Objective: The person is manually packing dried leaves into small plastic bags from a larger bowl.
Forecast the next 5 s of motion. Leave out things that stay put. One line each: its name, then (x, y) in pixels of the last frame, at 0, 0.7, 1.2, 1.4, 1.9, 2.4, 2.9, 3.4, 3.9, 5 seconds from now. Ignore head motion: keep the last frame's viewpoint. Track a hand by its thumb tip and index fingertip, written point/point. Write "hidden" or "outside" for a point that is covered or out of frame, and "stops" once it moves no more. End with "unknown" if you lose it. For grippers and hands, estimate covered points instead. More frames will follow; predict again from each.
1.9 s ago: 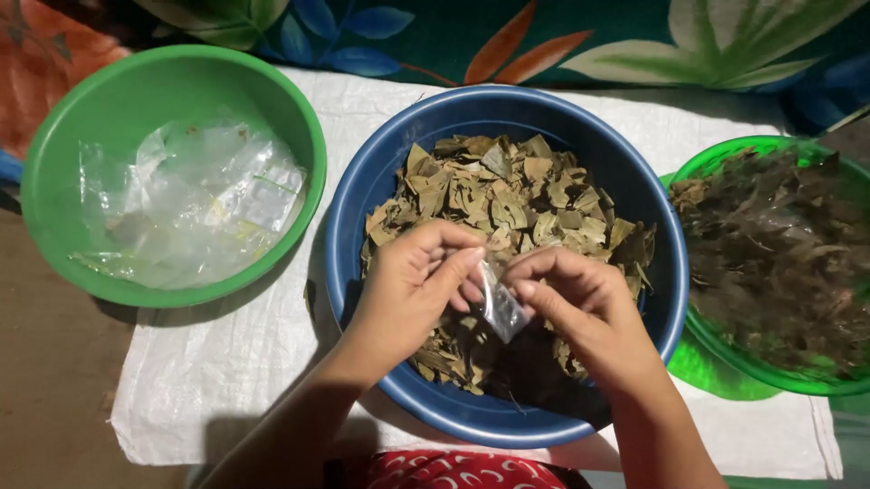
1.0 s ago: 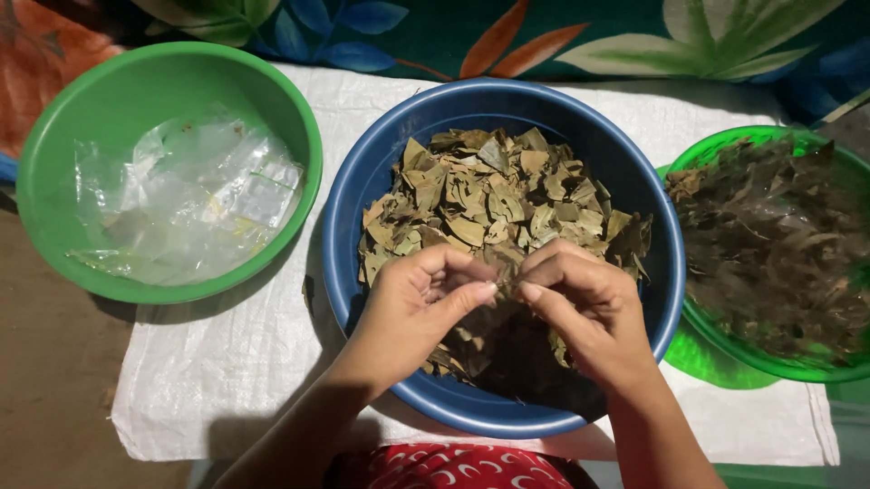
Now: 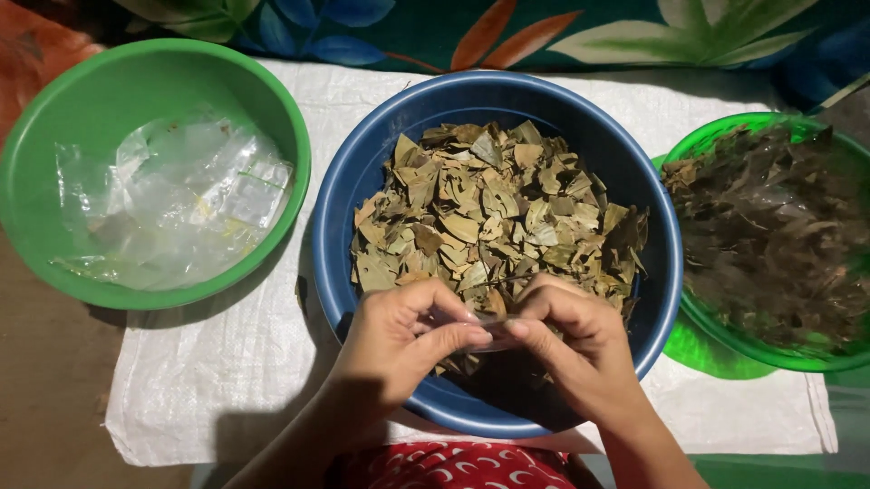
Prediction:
small clear plastic bag: (492, 334) (466, 297) (456, 266) (464, 273) (471, 275) (478, 290) (462, 291) (443, 299) (450, 282) (432, 260)
dried leaf pieces: hidden hidden (493, 213) (522, 238) (522, 258) (494, 282) (484, 280) hidden hidden hidden
left hand: (480, 341)/(470, 337) (426, 280)/(449, 279) (409, 257)/(433, 264) (419, 256)/(446, 255) (430, 257)/(453, 259) (464, 291)/(467, 262) (477, 307)/(476, 260) (466, 303)/(460, 284) (455, 292)/(459, 281) (440, 272)/(438, 256)
right hand: (507, 329)/(515, 347) (519, 246)/(518, 245) (505, 218)/(494, 212) (539, 241)/(529, 182) (543, 252)/(546, 244) (500, 279)/(522, 268) (494, 310)/(499, 271) (509, 307)/(497, 216) (516, 308)/(525, 279) (473, 277)/(465, 276)

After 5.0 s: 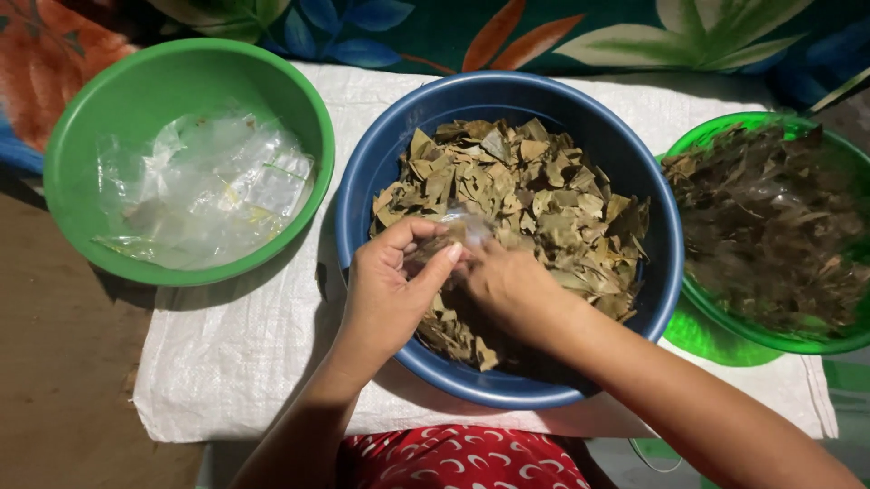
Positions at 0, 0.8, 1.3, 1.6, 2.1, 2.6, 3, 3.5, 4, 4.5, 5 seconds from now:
small clear plastic bag: (451, 236) (470, 254) (482, 265) (487, 271) (490, 272) (491, 277) (485, 275) (495, 281) (483, 274) (480, 274) (491, 275)
dark dried leaf piece: hidden hidden hidden hidden (543, 239) (522, 268) (543, 243) (517, 274) (500, 269) hidden hidden
left hand: (459, 247)/(457, 233) (469, 270)/(478, 253) (474, 281)/(478, 249) (480, 286)/(486, 258) (483, 287)/(492, 262) (489, 279)/(497, 268) (484, 277)/(492, 268) (495, 287)/(503, 271) (499, 282)/(494, 233) (509, 293)/(491, 216) (494, 284)/(495, 260)
right hand: (484, 262)/(477, 261) (572, 303)/(550, 293) (572, 314)/(566, 306) (523, 336)/(519, 325) (566, 252)/(556, 227) (546, 279)/(542, 263) (569, 254)/(569, 225) (540, 297)/(522, 284) (514, 290)/(523, 271) (533, 308)/(522, 222) (554, 291)/(539, 251)

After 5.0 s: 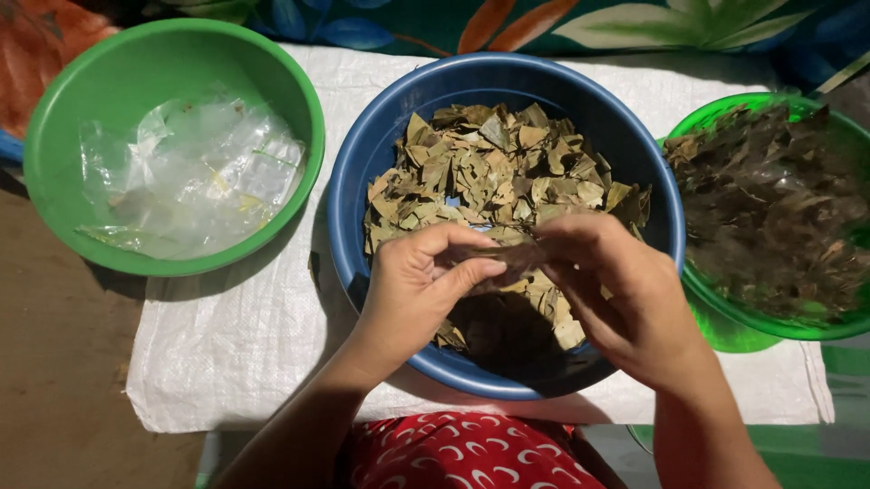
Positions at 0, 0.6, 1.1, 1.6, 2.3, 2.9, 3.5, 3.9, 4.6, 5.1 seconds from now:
small clear plastic bag: (492, 261) (495, 273) (496, 266) (493, 261) (499, 260) (511, 278) (507, 270) (513, 273) (511, 280) (504, 286)
left hand: (496, 270)/(497, 245) (505, 280)/(515, 255) (520, 281)/(522, 249) (508, 267)/(499, 258) (503, 270)/(497, 253) (509, 277)/(509, 268) (497, 275)/(497, 258) (494, 266)/(494, 260) (488, 274)/(491, 260) (489, 279)/(489, 264)
right hand: (557, 277)/(542, 235) (529, 270)/(551, 253) (529, 278)/(555, 235) (500, 296)/(540, 212) (546, 295)/(568, 211) (544, 300)/(557, 252) (539, 286)/(560, 274) (541, 293)/(566, 291) (570, 273)/(568, 262) (539, 301)/(546, 271)

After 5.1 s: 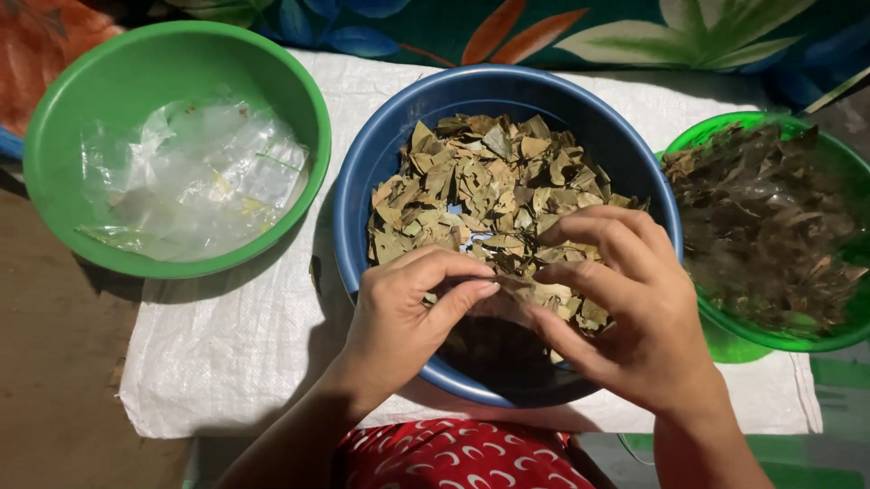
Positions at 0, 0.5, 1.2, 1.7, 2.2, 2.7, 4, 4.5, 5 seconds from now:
small clear plastic bag: (503, 299) (499, 298) (487, 268) (483, 266) (498, 273) (502, 281) (476, 262) (495, 282) (500, 299)
small dried leaf piece: hidden hidden hidden (556, 267) (522, 266) (525, 267) hidden hidden hidden
large dried leaf: hidden hidden hidden hidden hidden hidden (602, 224) (563, 261) (549, 286)
left hand: (488, 292)/(488, 277) (475, 285)/(483, 269) (458, 259)/(466, 253) (458, 259)/(466, 247) (480, 268)/(488, 257) (495, 278)/(506, 259) (464, 252)/(474, 233) (487, 282)/(490, 255) (495, 291)/(502, 271)
right hand: (538, 314)/(545, 285) (592, 272)/(569, 259) (557, 294)/(544, 275) (589, 277)/(580, 260) (543, 270)/(549, 258) (543, 285)/(554, 277) (604, 259)/(603, 210) (564, 292)/(561, 273) (550, 301)/(551, 291)

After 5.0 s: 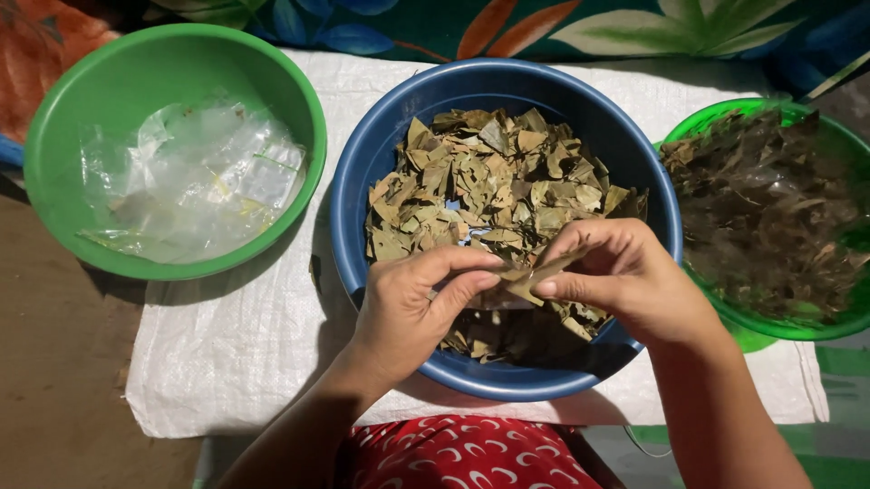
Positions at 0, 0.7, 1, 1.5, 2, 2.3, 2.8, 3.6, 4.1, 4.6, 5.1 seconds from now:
small clear plastic bag: (495, 288) (489, 292) (480, 291) (483, 293) (484, 294) (488, 302) (502, 294) (508, 306) (743, 303) (736, 279) hidden
large dried leaf: (544, 274) (529, 279) (528, 278) (512, 285) (515, 291) (499, 301) hidden hidden hidden hidden hidden
left hand: (489, 280)/(495, 260) (494, 303)/(498, 256) (493, 317)/(504, 264) (505, 318)/(513, 257) (508, 319)/(511, 240) (513, 321)/(511, 245) (494, 317)/(501, 258) (517, 319)/(513, 294) (489, 327)/(485, 299) (489, 327)/(484, 300) (476, 324)/(473, 307)
right hand: (545, 290)/(546, 280) (546, 298)/(538, 291) (539, 301)/(536, 300) (517, 305)/(517, 299) (545, 282)/(544, 271) (524, 313)/(535, 305) (547, 302)/(553, 242) (531, 318)/(529, 312) (779, 335)/(783, 321) (737, 287)/(740, 281) (638, 310)/(645, 258)

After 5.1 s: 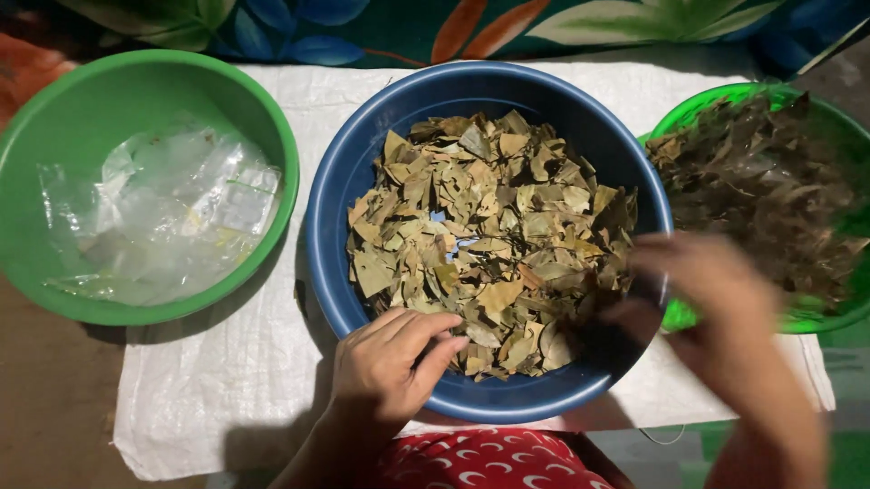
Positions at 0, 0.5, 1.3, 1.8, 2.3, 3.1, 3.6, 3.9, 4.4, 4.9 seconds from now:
small clear plastic bag: hidden hidden hidden hidden hidden (186, 109) (460, 268) (469, 287) (478, 281) (445, 256)
left hand: (458, 340)/(453, 323) (447, 330)/(445, 309) (449, 324)/(444, 304) (441, 325)/(436, 310) (151, 128)/(156, 113) (182, 118)/(169, 92) (464, 278)/(445, 290) (492, 298)/(457, 292) (458, 279)/(455, 271) (420, 246)/(434, 258)
right hand: (624, 311)/(628, 257) (522, 355)/(456, 305) (548, 145)/(521, 110) (486, 307)/(464, 277) (465, 276)/(423, 227) (515, 268)/(499, 255) (525, 302)/(507, 249) (492, 278)/(485, 275) (503, 273)/(495, 289) (524, 303)/(518, 298)

